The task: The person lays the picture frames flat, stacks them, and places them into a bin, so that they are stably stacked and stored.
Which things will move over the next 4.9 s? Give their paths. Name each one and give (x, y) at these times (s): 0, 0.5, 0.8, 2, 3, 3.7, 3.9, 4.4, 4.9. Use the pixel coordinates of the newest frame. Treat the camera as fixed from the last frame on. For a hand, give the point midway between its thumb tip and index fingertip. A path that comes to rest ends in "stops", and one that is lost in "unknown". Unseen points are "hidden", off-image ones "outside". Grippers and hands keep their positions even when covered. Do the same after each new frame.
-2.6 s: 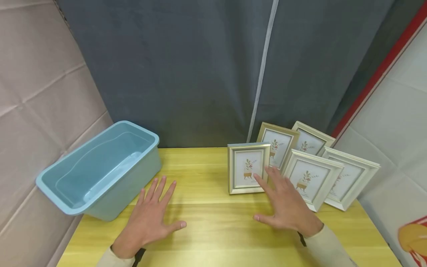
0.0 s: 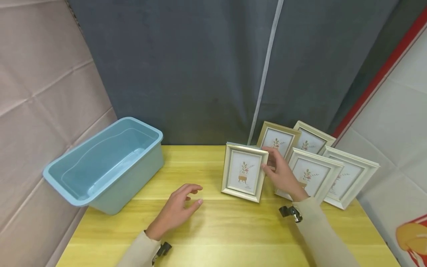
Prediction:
silver-gold picture frame: (244, 172) (239, 177) (234, 184) (231, 194) (230, 185) (228, 191) (227, 194) (224, 202) (221, 206)
left hand: (202, 196) (207, 186) (211, 185) (211, 196) (205, 195) (202, 195) (201, 196) (198, 199) (194, 199)
right hand: (263, 157) (262, 161) (258, 166) (256, 175) (258, 182) (254, 189) (252, 188) (247, 192) (243, 199)

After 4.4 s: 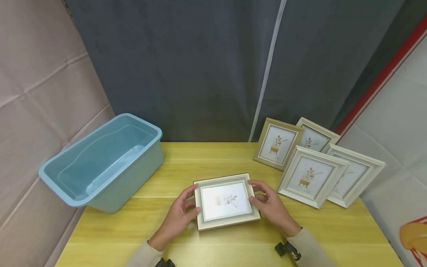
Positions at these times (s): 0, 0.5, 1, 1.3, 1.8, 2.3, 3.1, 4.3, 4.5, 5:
silver-gold picture frame: (225, 201) (221, 206) (220, 209) (220, 211) (220, 207) stops
right hand: (249, 191) (245, 198) (245, 201) (245, 203) (250, 195) (266, 180) (313, 165) (340, 165) (339, 166) (337, 166)

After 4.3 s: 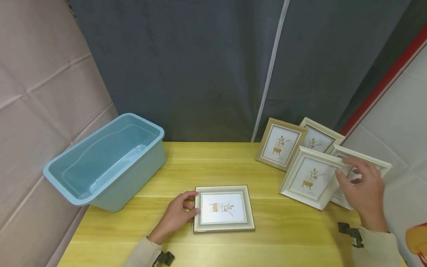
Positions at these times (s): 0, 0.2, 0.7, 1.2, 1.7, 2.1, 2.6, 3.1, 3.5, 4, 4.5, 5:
white picture frame: (314, 177) (314, 177) (314, 178) (308, 181) (298, 182) (288, 183) (267, 188) (249, 200) (240, 202) (241, 197) (240, 193) (239, 183)
right hand: (344, 166) (343, 167) (341, 167) (335, 171) (325, 168) (316, 167) (295, 169) (273, 176) (264, 178) (264, 174) (265, 172) (267, 170)

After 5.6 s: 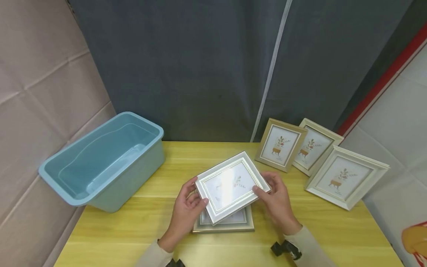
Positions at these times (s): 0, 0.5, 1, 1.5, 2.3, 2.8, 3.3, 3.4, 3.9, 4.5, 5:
white picture frame: (232, 186) (229, 195) (226, 200) (224, 201) (223, 203) stops
left hand: (202, 190) (199, 193) (194, 192) (195, 191) (197, 193) (196, 194) (196, 196) stops
right hand: (258, 182) (254, 187) (250, 189) (249, 193) (246, 195) (246, 197) (248, 199) (249, 198) (269, 185) (307, 172) (340, 162)

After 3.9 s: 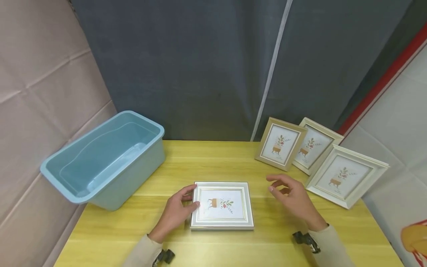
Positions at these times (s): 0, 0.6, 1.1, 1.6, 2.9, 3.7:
white picture frame: (344, 176) (344, 176) (344, 176) (344, 176) (334, 179) (324, 183)
right hand: (269, 184) (307, 171) (340, 161) (371, 159) (369, 169) (357, 169)

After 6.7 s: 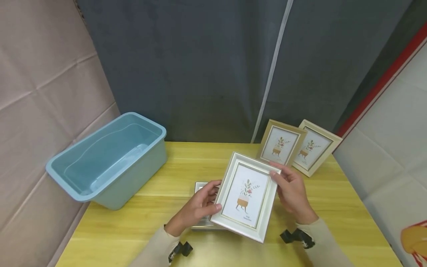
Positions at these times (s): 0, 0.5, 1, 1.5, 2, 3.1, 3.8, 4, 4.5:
white picture frame: (247, 196) (244, 191) (244, 184) (241, 181) (235, 185) (222, 200) stops
left hand: (224, 195) (215, 197) (215, 194) (218, 190) (207, 189) (194, 188) stops
right hand: (270, 169) (269, 167) (273, 165) (271, 167) (264, 178) (248, 191) stops

